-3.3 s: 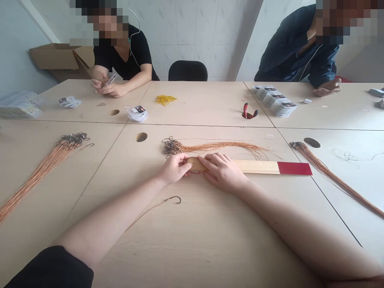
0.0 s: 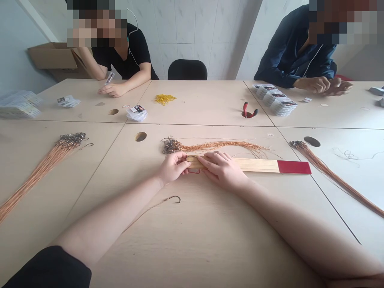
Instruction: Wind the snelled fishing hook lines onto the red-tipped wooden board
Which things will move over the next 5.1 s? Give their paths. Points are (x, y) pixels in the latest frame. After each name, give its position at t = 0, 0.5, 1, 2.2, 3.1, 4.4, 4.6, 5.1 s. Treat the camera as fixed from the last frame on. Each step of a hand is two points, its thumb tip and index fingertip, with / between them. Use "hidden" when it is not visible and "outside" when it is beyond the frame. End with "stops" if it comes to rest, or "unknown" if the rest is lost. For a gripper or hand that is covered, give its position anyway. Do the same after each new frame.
left hand: (191, 162)/(190, 163) (192, 163)/(190, 163) (191, 163)/(191, 162) (191, 163)/(185, 162) (190, 165)/(185, 164) (189, 165)/(185, 165) (189, 166)/(186, 161) (190, 169)/(187, 154)
right hand: (206, 169)/(199, 158) (205, 169)/(198, 157) (205, 169)/(199, 158) (205, 171)/(199, 160) (205, 172)/(199, 160) (205, 172)/(199, 161) (205, 173)/(200, 162) (210, 176)/(202, 163)

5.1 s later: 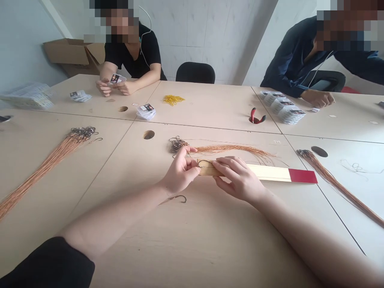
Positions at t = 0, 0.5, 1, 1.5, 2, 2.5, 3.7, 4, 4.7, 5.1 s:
snelled fishing hook with copper line: (210, 162) (212, 166) (202, 165) stops
left hand: (199, 169)/(196, 154) (202, 175)/(198, 158) (195, 171)/(197, 166) (197, 169)/(199, 169) (195, 168)/(198, 161) (195, 166)/(199, 160) (193, 163)/(197, 160) (194, 162)/(196, 161) (193, 164)/(194, 164) (193, 164)/(194, 164)
right hand: (218, 177)/(211, 164) (219, 181)/(214, 168) (211, 177)/(205, 167) (212, 177)/(205, 168) (211, 178)/(203, 169) (211, 179)/(206, 172) (210, 187)/(204, 169) (211, 185)/(204, 168) (213, 178)/(205, 172) (213, 177)/(205, 171)

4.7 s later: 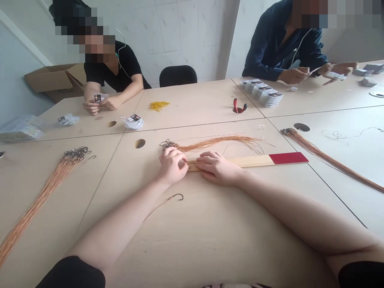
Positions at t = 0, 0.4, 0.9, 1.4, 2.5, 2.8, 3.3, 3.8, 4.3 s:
snelled fishing hook with copper line: (193, 162) (194, 163) (193, 165) (192, 165) (195, 160) (195, 160) (187, 146) (184, 140) (184, 141)
left hand: (185, 163)/(186, 163) (185, 164)/(186, 163) (184, 164)/(185, 164) (185, 167)/(187, 167) (190, 164)/(190, 163) (191, 164)/(192, 165) (171, 147)/(171, 151) (163, 144)/(163, 147) (163, 148)/(163, 150)
right hand: (204, 173)/(196, 169) (204, 172)/(196, 168) (203, 173)/(195, 171) (199, 166)/(198, 167) (198, 160)/(198, 163) (199, 160)/(198, 163) (217, 143)/(209, 137) (237, 132)/(232, 133) (239, 136)/(233, 135)

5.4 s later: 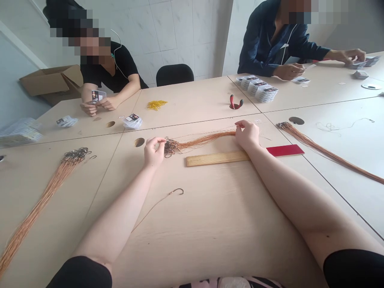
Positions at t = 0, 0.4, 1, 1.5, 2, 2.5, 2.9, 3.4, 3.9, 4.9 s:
snelled fishing hook with copper line: (167, 194) (167, 194) (167, 194) (167, 194) (167, 194) (167, 194) (167, 194) (167, 194) (167, 194) (165, 203)
left hand: (162, 142)/(165, 142) (165, 144)/(167, 145) (163, 143)/(167, 147) (162, 143)/(166, 144) (168, 146)/(167, 143) (169, 146)/(167, 142) (173, 146)/(166, 138) (177, 151)/(173, 140) (195, 171)/(201, 155) (196, 172)/(199, 155)
right hand: (240, 127)/(235, 125) (240, 127)/(235, 125) (241, 127)/(236, 125) (240, 127)/(236, 125) (239, 133)/(234, 130) (243, 128)/(239, 125) (239, 130)/(238, 125) (211, 142)/(207, 138) (188, 224)/(179, 192) (185, 264)/(163, 233)

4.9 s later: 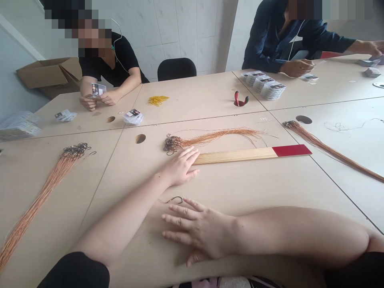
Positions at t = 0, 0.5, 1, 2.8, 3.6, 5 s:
snelled fishing hook with copper line: (166, 202) (169, 208) (179, 212) (331, 88) (201, 159) (200, 160)
left hand: (198, 171)/(202, 153) (195, 165)/(198, 154) (194, 165)/(198, 156) (193, 163)/(197, 155) (192, 169)/(195, 164) (196, 171)/(198, 164)
right hand: (188, 265)/(165, 233) (186, 216)/(178, 213) (193, 205)/(195, 206) (354, 47)/(328, 65) (198, 163)/(192, 154) (201, 162)/(191, 157)

